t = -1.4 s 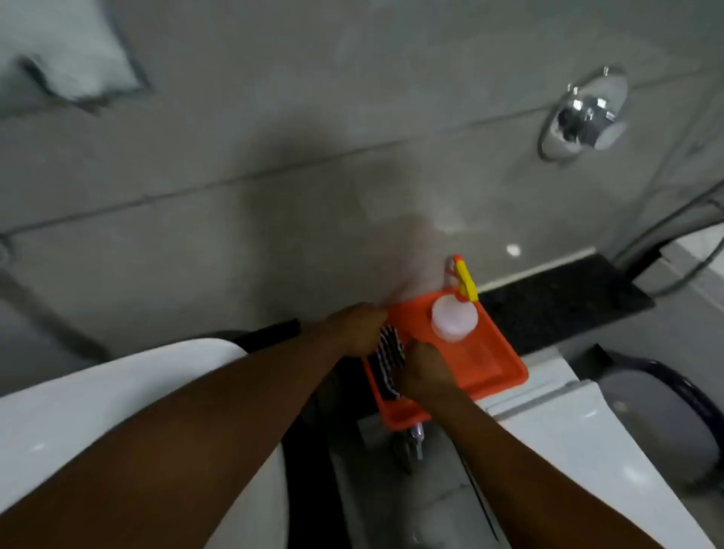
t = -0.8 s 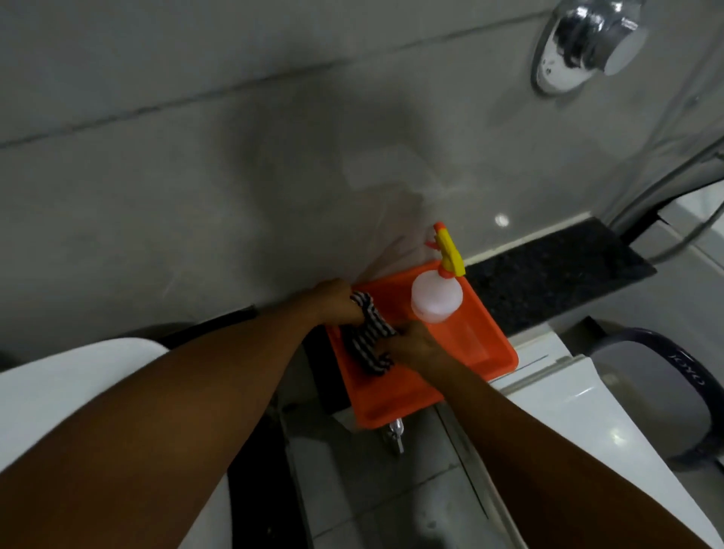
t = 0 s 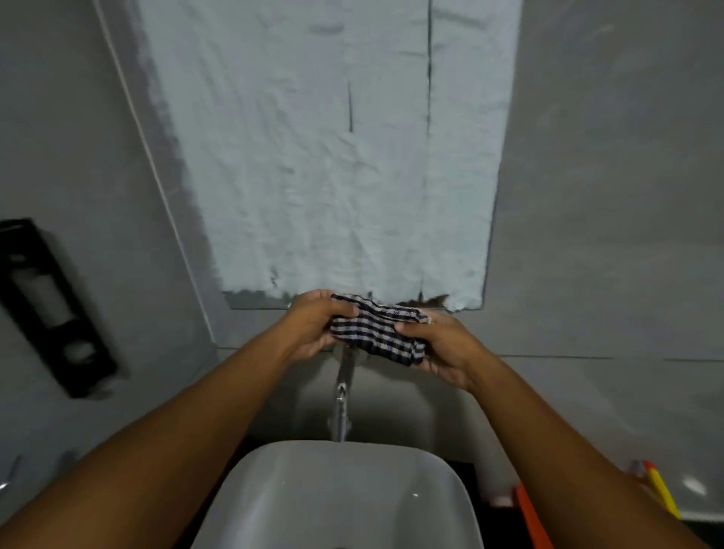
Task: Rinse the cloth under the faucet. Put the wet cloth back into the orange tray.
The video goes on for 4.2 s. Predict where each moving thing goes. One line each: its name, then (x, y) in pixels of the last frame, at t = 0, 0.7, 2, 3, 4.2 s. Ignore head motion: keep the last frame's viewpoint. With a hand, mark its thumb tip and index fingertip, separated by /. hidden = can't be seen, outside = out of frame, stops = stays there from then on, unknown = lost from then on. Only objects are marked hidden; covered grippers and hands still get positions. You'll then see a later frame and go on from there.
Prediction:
black and white checkered cloth: (379, 329) (360, 353) (353, 374) (339, 417) outside
left hand: (358, 318)/(357, 308) (370, 353)/(354, 351) (361, 393)/(346, 380) (346, 434)/(324, 394) (554, 510)/(549, 503)
right hand: (392, 334)/(390, 321) (392, 355)/(390, 337) (397, 363)/(402, 325) (362, 380)/(385, 369) outside

